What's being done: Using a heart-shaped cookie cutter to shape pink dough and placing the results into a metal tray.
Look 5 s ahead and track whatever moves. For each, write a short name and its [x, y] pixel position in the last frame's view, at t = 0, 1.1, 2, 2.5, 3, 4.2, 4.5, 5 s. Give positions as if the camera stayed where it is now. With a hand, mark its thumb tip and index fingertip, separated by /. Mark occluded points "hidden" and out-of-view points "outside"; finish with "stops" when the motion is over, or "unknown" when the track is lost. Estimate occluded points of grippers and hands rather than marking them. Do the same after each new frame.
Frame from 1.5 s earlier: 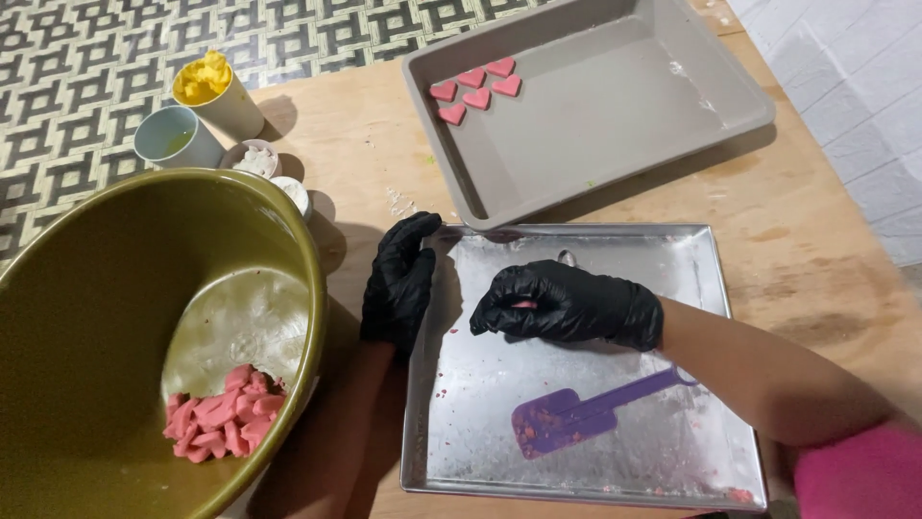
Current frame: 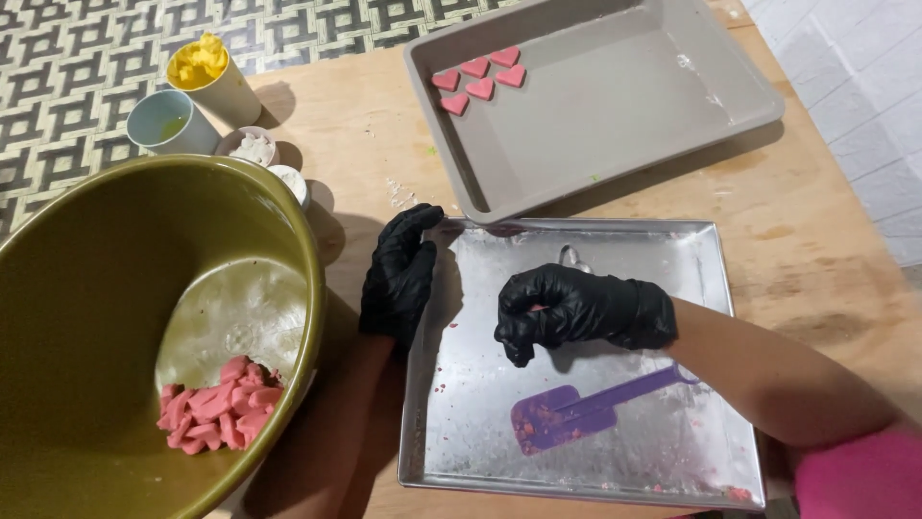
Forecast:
small ball of pink dough: [537, 308] [518, 284] [529, 282] [502, 317] [516, 285] [508, 290] [511, 295] [501, 288]
right hand: [504, 335]/[499, 338] [490, 298]/[485, 302] [493, 294]/[502, 293] [489, 335]/[479, 316] [485, 299]/[481, 289] [490, 307]/[473, 284] [488, 316]/[473, 291] [487, 293]/[476, 284]

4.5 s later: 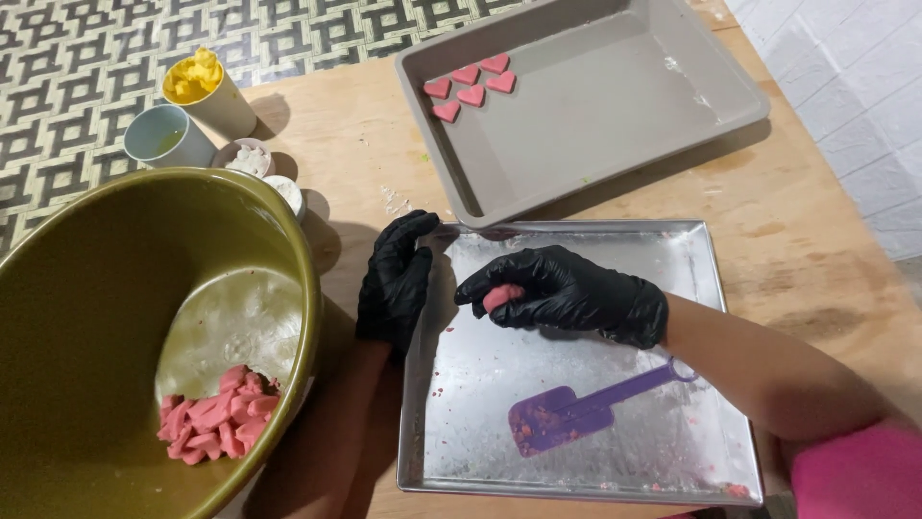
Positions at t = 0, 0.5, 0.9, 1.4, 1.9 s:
small ball of pink dough: [503, 297] [493, 291] [493, 272] [494, 290] [488, 293]
right hand: [481, 318]/[466, 294] [479, 295]/[469, 287] [478, 285]/[462, 265] [489, 305]/[469, 277] [490, 312]/[466, 274]

